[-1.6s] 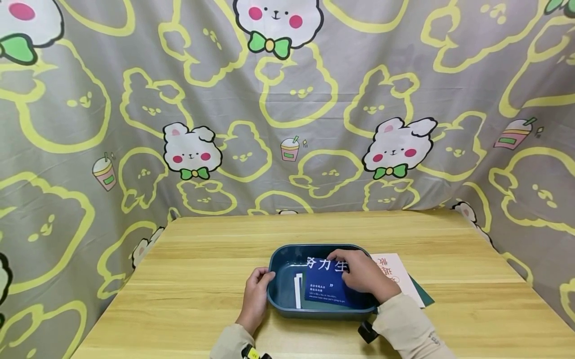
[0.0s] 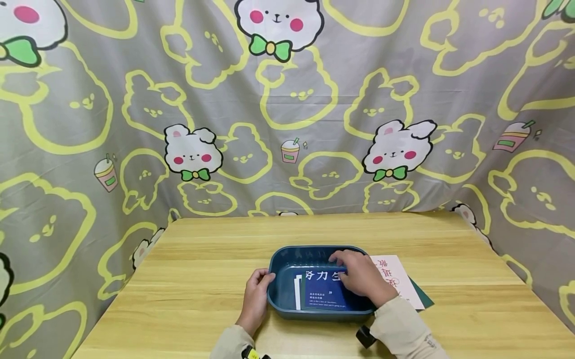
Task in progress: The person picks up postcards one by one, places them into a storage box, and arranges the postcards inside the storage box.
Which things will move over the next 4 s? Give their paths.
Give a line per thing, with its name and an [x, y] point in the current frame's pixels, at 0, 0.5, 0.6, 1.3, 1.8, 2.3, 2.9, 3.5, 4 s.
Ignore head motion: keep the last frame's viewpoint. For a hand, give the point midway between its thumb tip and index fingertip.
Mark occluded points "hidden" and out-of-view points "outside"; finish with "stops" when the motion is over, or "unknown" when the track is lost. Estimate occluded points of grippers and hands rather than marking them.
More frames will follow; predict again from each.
pink postcard with red characters: [395, 279] [395, 279] [395, 279] [392, 282] [392, 278] [392, 264] [392, 255] [393, 251] [393, 246]
right hand: [335, 270] [350, 248] [356, 245] [392, 260] [400, 272] [407, 250] [409, 244] [410, 240] [412, 237]

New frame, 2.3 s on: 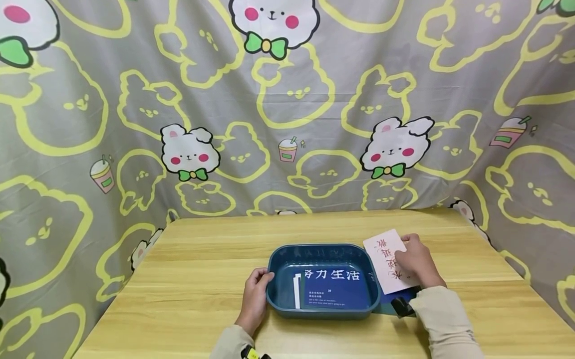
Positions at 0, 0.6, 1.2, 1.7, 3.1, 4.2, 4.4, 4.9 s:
pink postcard with red characters: [391, 261] [391, 253] [391, 248] [391, 244] [391, 236] [382, 233] [379, 234] [371, 237]
right hand: [405, 247] [408, 241] [408, 237] [410, 234] [412, 225] [402, 220] [397, 221] [388, 224]

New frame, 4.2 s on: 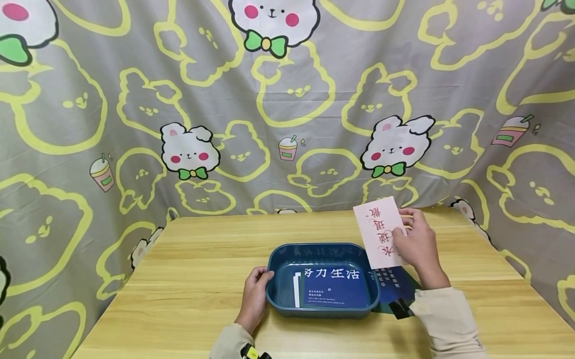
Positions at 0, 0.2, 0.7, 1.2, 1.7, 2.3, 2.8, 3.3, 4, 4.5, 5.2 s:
pink postcard with red characters: [382, 232] [379, 233] [370, 236] [362, 240] [352, 246] [346, 256] [338, 269] [336, 278] [335, 285] stops
right hand: [402, 219] [398, 220] [388, 223] [378, 227] [365, 232] [356, 240] [342, 251] [336, 263] [332, 274] [334, 275] [353, 247]

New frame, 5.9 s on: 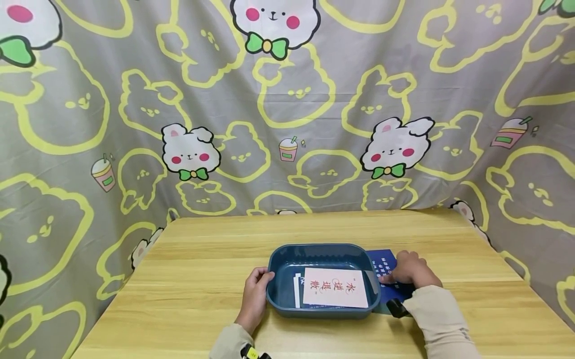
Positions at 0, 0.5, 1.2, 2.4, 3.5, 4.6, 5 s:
blue postcard with small white text: [390, 275] [389, 271] [387, 255] [380, 228] [363, 226] [346, 235] [336, 245]
right hand: [393, 271] [399, 270] [400, 245] [403, 228] [377, 234] [351, 245] [347, 248]

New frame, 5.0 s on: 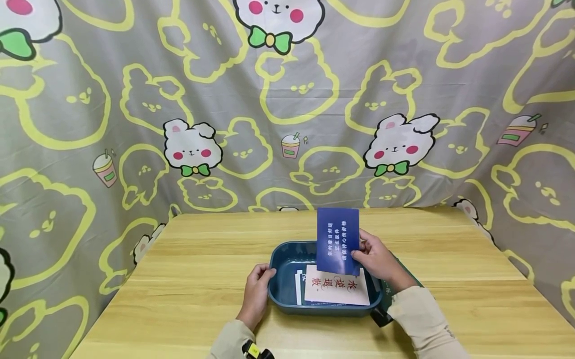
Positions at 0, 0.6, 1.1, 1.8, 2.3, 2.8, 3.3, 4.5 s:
blue postcard with small white text: [339, 242] [333, 272] [334, 278] [335, 286] stops
right hand: [349, 246] [343, 258] [341, 265] [345, 273] [345, 262] [385, 242] [398, 274] unknown

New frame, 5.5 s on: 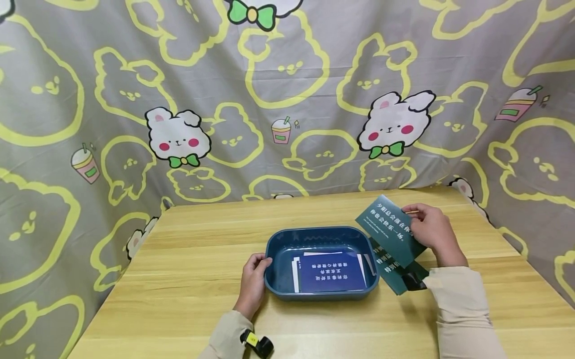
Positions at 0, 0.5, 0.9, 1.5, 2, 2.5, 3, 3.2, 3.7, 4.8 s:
green postcard with white text: [393, 231] [392, 228] [385, 226] [373, 226] [368, 230] [363, 235] [355, 238] [352, 240] [343, 243] [333, 262]
right hand: [411, 216] [412, 213] [406, 209] [392, 208] [386, 211] [379, 213] [369, 215] [366, 217] [356, 222] [337, 246]

